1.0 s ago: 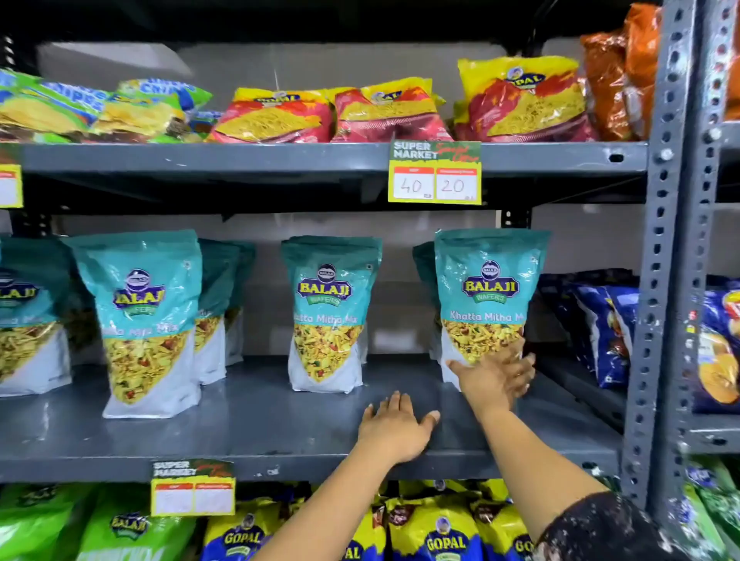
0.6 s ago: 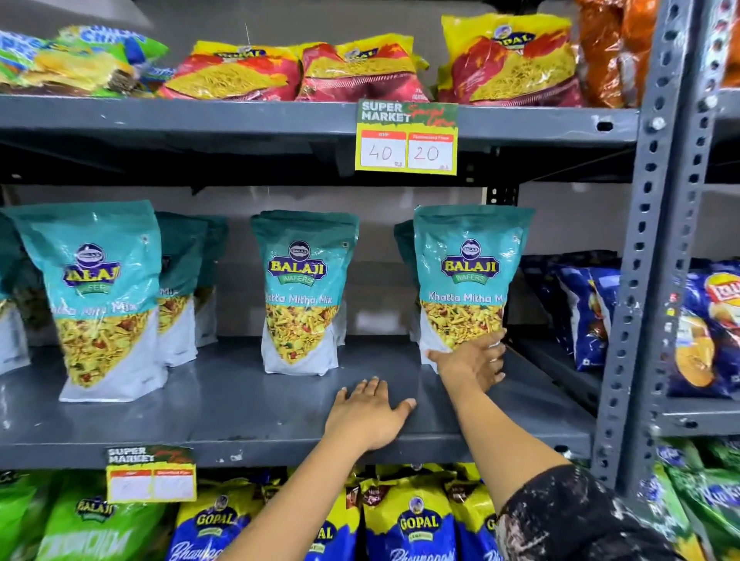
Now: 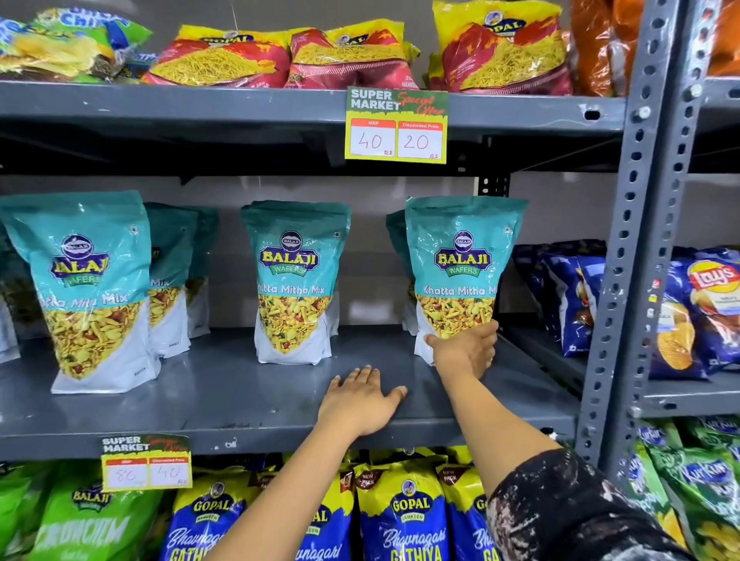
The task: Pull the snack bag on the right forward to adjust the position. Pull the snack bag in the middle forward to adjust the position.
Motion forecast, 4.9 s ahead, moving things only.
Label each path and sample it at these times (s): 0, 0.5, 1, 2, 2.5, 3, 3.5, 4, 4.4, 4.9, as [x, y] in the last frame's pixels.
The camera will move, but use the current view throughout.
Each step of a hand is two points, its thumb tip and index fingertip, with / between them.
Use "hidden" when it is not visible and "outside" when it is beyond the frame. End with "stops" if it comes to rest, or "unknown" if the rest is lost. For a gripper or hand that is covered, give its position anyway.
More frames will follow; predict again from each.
teal Balaji snack bag: [459, 281] [466, 288] [478, 293] [508, 296] stops
teal Balaji snack bag: [294, 285] [294, 285] [294, 285] [294, 285] [297, 281] [292, 284] [284, 294] [280, 301] [268, 304] [275, 301]
left hand: [402, 385]/[375, 365] [402, 387]/[373, 365] [402, 386]/[374, 366] [262, 388]/[249, 383] [218, 386]/[208, 364] stops
right hand: [426, 334]/[496, 325] [432, 352]/[512, 338] [440, 366]/[529, 349] [258, 343]/[329, 308] [257, 340]/[326, 322] [253, 352]/[314, 333] [241, 377]/[312, 354] [229, 396]/[311, 368] [216, 399]/[324, 353] [232, 387]/[313, 356]

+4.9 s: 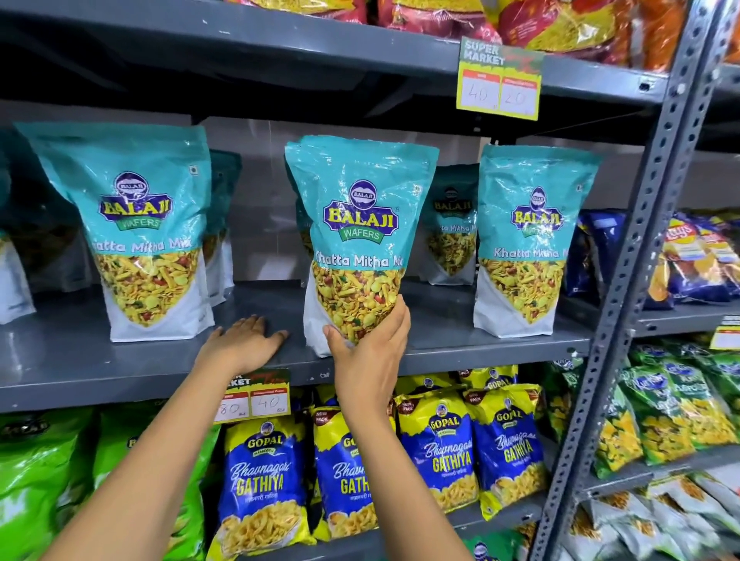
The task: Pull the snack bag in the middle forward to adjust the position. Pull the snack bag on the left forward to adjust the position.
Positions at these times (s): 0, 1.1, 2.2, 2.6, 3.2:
left hand: [286, 329]/[264, 314] [216, 355]/[208, 359] [68, 349]/[65, 330] stops
right hand: [329, 323]/[401, 293] [196, 298]/[249, 250] [100, 320]/[132, 250] [87, 326]/[124, 254] [82, 331]/[121, 259]

